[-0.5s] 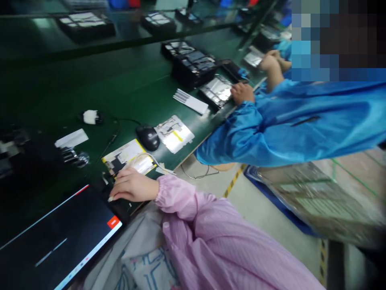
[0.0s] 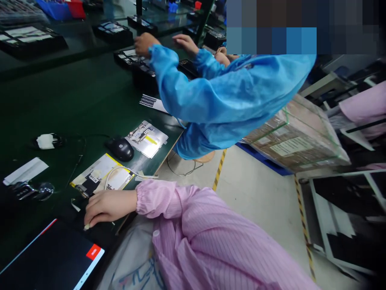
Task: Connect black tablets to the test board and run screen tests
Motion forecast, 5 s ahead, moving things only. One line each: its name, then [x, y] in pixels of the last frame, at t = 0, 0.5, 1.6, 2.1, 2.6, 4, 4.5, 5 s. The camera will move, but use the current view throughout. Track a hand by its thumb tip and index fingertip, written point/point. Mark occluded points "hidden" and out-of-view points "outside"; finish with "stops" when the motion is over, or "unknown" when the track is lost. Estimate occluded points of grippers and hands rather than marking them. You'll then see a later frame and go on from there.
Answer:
white cable: [113, 170] [114, 179] [116, 188] [117, 191] [122, 190] hidden [126, 167] [126, 167]
thin black cable: [78, 160] [78, 160] [78, 160] [78, 160] [78, 160] [78, 160] [87, 172] [90, 171]
right hand: [87, 229]/[86, 227] [82, 237]/[85, 239] [84, 261]/[85, 250] [82, 271]/[82, 265] [85, 272]/[86, 266] [25, 242]/[28, 234] [87, 245]/[92, 242] [90, 246]/[90, 245]

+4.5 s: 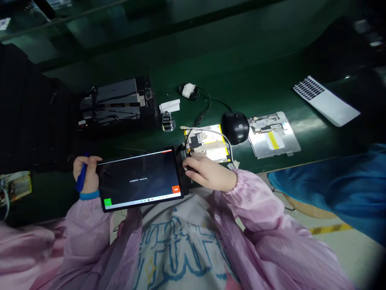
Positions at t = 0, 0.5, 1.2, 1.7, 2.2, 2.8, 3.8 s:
right hand: [185, 171]/[184, 171] [182, 172]/[182, 171] [183, 172]/[180, 172] [183, 173]/[181, 172] [183, 174]/[180, 173] [180, 174]/[179, 173] [180, 177]/[179, 177]

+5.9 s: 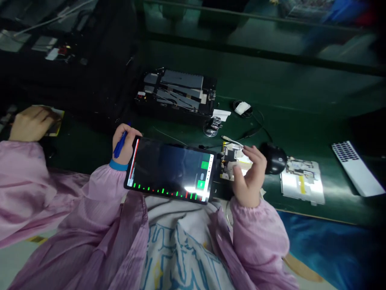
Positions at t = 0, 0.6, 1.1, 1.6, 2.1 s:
right hand: [234, 166]/[241, 152] [236, 154]/[233, 155] stops

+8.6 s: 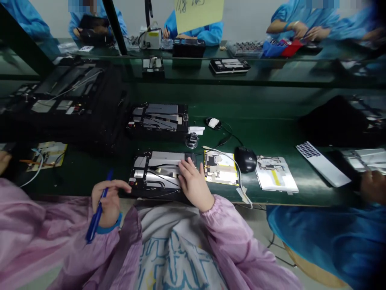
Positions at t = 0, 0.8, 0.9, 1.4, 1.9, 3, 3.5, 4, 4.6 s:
black tablet: [162, 175] [164, 172] [164, 172] [164, 172] [165, 172] [181, 88] [153, 95] stops
black tablet: [158, 118] [158, 118] [158, 118] [158, 118] [158, 118] [158, 118] [158, 118] [160, 145] [165, 191]
blue pen: [139, 197] [166, 186] [167, 186] [154, 181] [129, 178] [124, 161] [129, 169] [124, 178] [113, 181]
right hand: [180, 177]/[174, 165] [192, 142]/[191, 144] [192, 143]/[191, 145] [184, 178]/[182, 176] [184, 179]/[188, 164] [203, 80]/[204, 81] [170, 116]/[177, 114] unknown

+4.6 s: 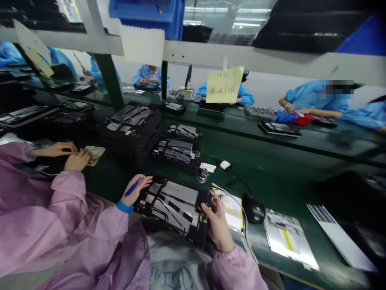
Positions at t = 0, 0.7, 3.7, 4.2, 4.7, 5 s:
black tablet: [175, 207] [169, 202] [185, 215] [171, 201] [176, 206] [176, 206]
blue pen: [135, 186] [137, 185] [134, 192] [144, 182] [168, 170] [222, 196]
left hand: [145, 177]/[144, 180] [151, 180]/[144, 182] [150, 191]/[142, 195] [153, 179]/[147, 180] [176, 175]/[170, 171] [226, 197]/[223, 194]
right hand: [203, 202]/[209, 190] [186, 206]/[185, 203] [201, 216]/[196, 207] [208, 206]/[208, 196] [219, 195]/[216, 196] [228, 197]/[225, 196]

